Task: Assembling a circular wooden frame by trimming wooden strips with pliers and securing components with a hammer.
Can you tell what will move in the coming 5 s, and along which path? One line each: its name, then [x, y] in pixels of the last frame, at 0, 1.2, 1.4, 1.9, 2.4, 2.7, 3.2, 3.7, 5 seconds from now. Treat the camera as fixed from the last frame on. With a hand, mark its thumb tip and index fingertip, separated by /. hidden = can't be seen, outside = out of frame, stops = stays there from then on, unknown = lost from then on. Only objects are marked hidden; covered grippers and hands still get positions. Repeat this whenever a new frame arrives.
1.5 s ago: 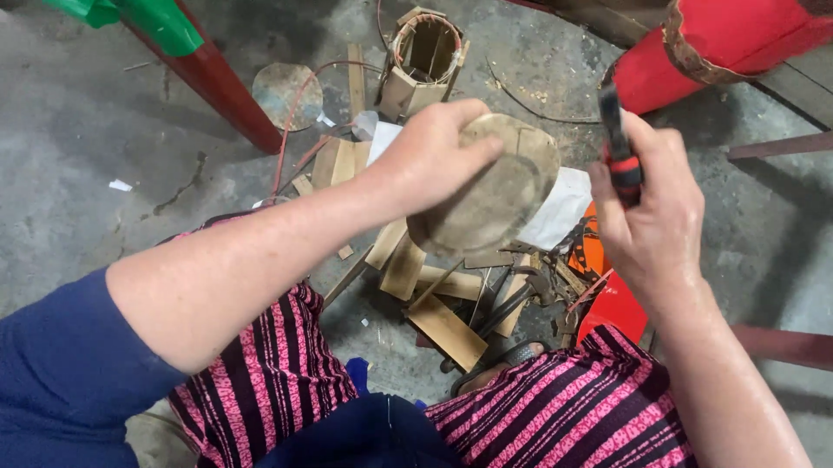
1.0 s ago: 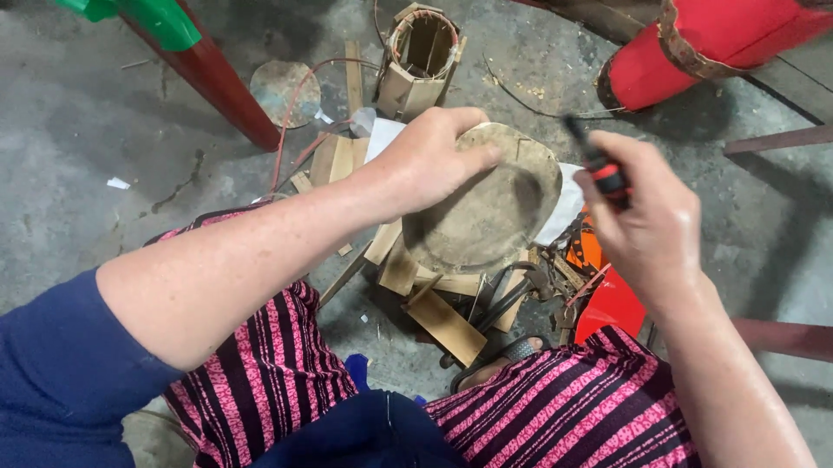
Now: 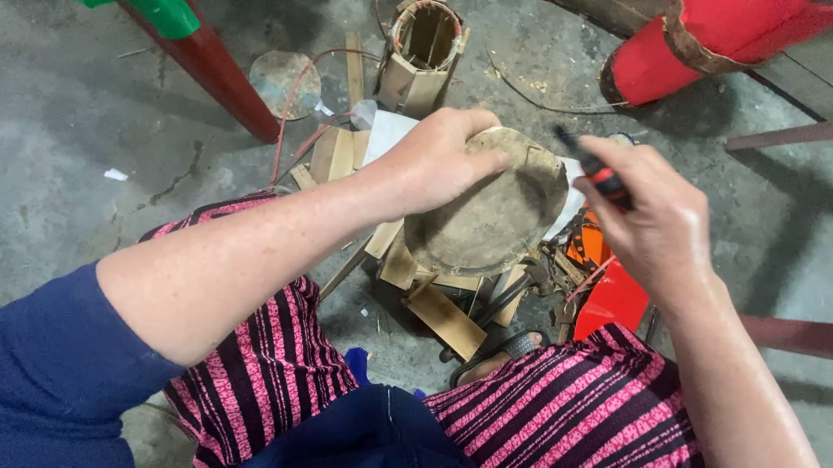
round tan drumskin disc: [485, 202] [493, 206] [493, 198] [517, 142] [513, 125] [521, 146] [442, 165] [478, 202] [476, 200]
red and black pliers: [596, 170] [600, 180] [646, 161] [647, 163] [641, 188] [624, 156] [580, 264] [543, 201] [490, 181]
left hand: [506, 153]/[497, 121] [520, 158]/[512, 173] [520, 155]/[518, 162] [530, 175]/[564, 165] [533, 171]/[540, 187] [513, 150]/[526, 144] [451, 127]/[456, 127] [483, 172]/[471, 179] [474, 169]/[472, 175]
right hand: [579, 182]/[585, 142] [591, 182]/[586, 147] [616, 177]/[627, 147] [591, 166]/[604, 151] [605, 171]/[607, 166] [593, 149]/[597, 135] [589, 280]/[590, 276] [543, 224]/[549, 207] [480, 182]/[484, 186]

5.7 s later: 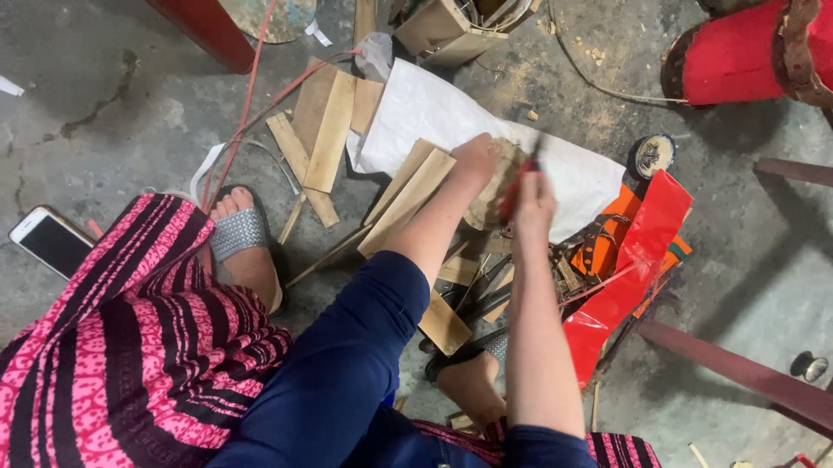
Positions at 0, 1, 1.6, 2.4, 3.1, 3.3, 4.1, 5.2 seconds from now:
round tan drumskin disc: [491, 185] [489, 182] [488, 177] [487, 176] [493, 175] [490, 177] [683, 218] [725, 292]
red and black pliers: [526, 175] [520, 170] [510, 179] [510, 169] [532, 167] [519, 166] outside outside
left hand: [495, 151]/[493, 154] [491, 167]/[486, 163] [493, 148]/[486, 157] [490, 145]/[483, 154] [489, 144]/[485, 153] [491, 144]/[486, 153] [632, 246]/[629, 268] [629, 285]/[655, 281]
right hand: [525, 169]/[518, 170] [514, 172]/[518, 169] [508, 177]/[504, 176] [502, 171]/[506, 166] [525, 171]/[531, 164] [504, 168]/[509, 164] outside/[806, 386] [762, 368]/[809, 389]

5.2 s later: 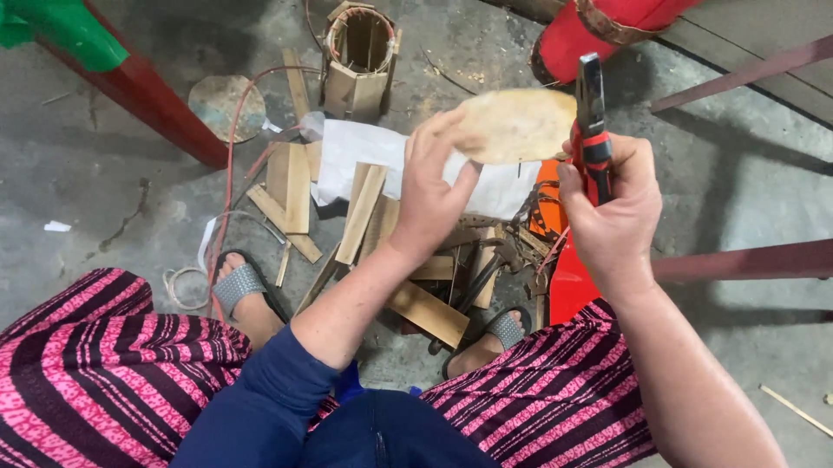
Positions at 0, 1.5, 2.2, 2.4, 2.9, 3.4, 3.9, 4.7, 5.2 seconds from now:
round tan drumskin disc: [514, 126] [495, 125] [453, 103] [453, 102] [503, 126] [528, 154] [518, 136] [451, 108] [419, 117]
red and black pliers: [594, 137] [570, 168] [555, 189] [532, 207] [523, 217] [528, 224] [532, 218] [542, 202] [526, 237]
left hand: [474, 157]/[481, 143] [518, 184]/[524, 217] [492, 171]/[504, 155] [487, 173]/[498, 170] [488, 181]/[483, 172] [491, 191]/[485, 184] [486, 182]/[477, 180] [473, 157]/[474, 199] [437, 157]/[427, 188]
right hand: [563, 163]/[587, 158] [559, 198]/[563, 192] [573, 204]/[542, 182] [545, 218]/[514, 211] [542, 224]/[530, 243] [540, 224]/[541, 252] [529, 238]/[541, 250] [541, 222]/[528, 219] [518, 248]/[535, 260]

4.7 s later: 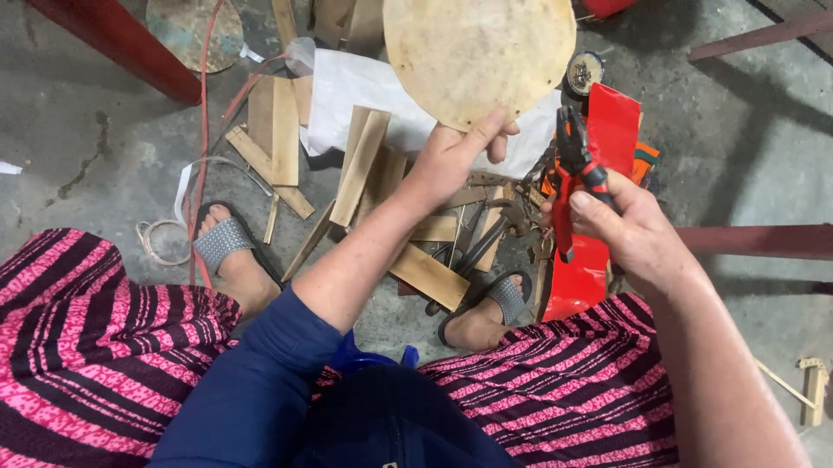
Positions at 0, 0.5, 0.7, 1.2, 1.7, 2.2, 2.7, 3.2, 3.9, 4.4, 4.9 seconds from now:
round tan drumskin disc: [479, 45] [433, 54] [394, 39] [442, 83] [479, 70] [452, 129] [453, 152] [445, 146] [458, 147] [451, 140] [453, 141]
red and black pliers: [575, 172] [543, 203] [515, 226] [442, 214] [439, 225] stops
claw hammer: [478, 248] [478, 248] [478, 248] [478, 248] [488, 237] [506, 249] [498, 143] [456, 140] [459, 144] [461, 149] [462, 137]
left hand: [501, 113]/[497, 163] [451, 106]/[438, 144] [390, 65]/[376, 62] [413, 91]/[431, 84] [480, 58]/[476, 46] [422, 86]/[429, 85] [435, 112]/[430, 115] [433, 106]/[430, 109] [440, 117]/[438, 115] [432, 117]/[431, 112] [434, 118]/[432, 112]
right hand: [573, 195]/[555, 189] [533, 215]/[550, 229] [508, 237]/[516, 234] [433, 222]/[443, 221] [479, 229]/[500, 234] [507, 233]/[514, 231] [493, 141]/[494, 145] [446, 127]/[465, 117] [457, 129]/[479, 120] [459, 137]/[481, 125] [455, 124]/[480, 110]

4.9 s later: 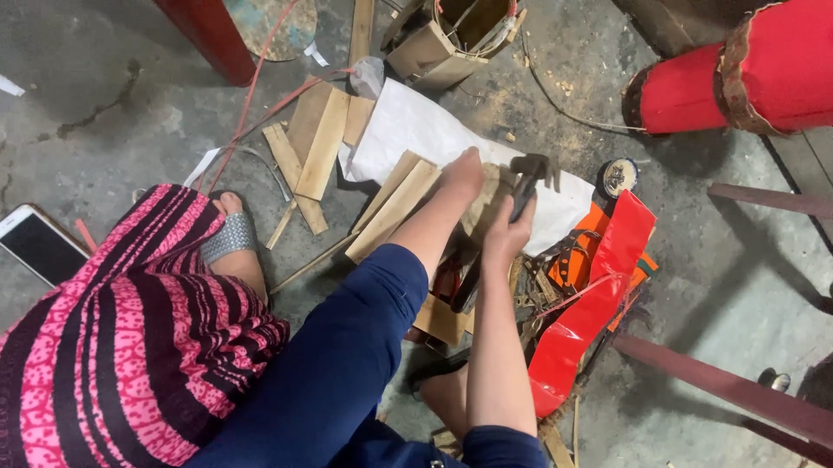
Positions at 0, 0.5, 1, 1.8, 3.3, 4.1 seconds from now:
right hand: [503, 195]/[529, 188] [506, 204]/[534, 199] [506, 209]/[532, 203] [509, 205]/[531, 203] [535, 201]/[547, 200] [510, 201]/[535, 191]

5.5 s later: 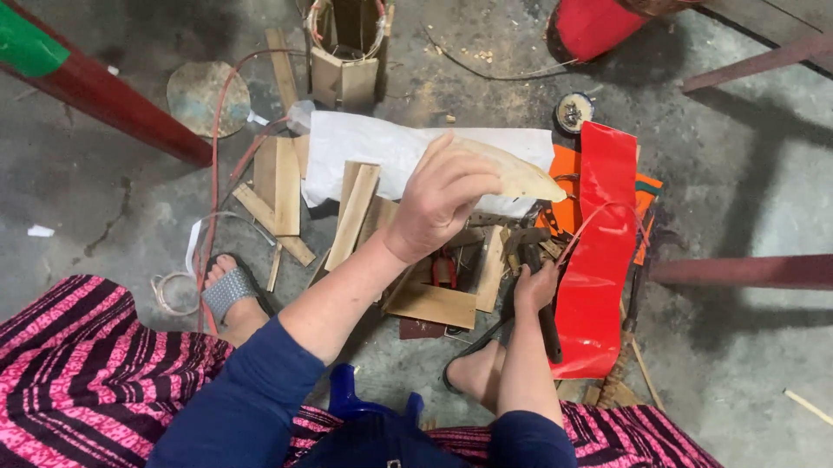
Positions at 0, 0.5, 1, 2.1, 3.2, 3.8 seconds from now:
round tan drumskin disc: [508, 172] [549, 220] [608, 254] [595, 273] [568, 268] [584, 261]
claw hammer: [538, 286] [546, 380] stops
left hand: [493, 189]/[503, 189] [512, 182]/[534, 161] [591, 239]/[597, 236] [580, 312]/[586, 304] [559, 300]/[564, 290] [557, 267]/[570, 257]
right hand: [525, 266]/[541, 267] [616, 197]/[629, 160] [620, 251]/[637, 240] [591, 303]/[612, 289] [570, 291]/[580, 282] [586, 264]/[605, 266]

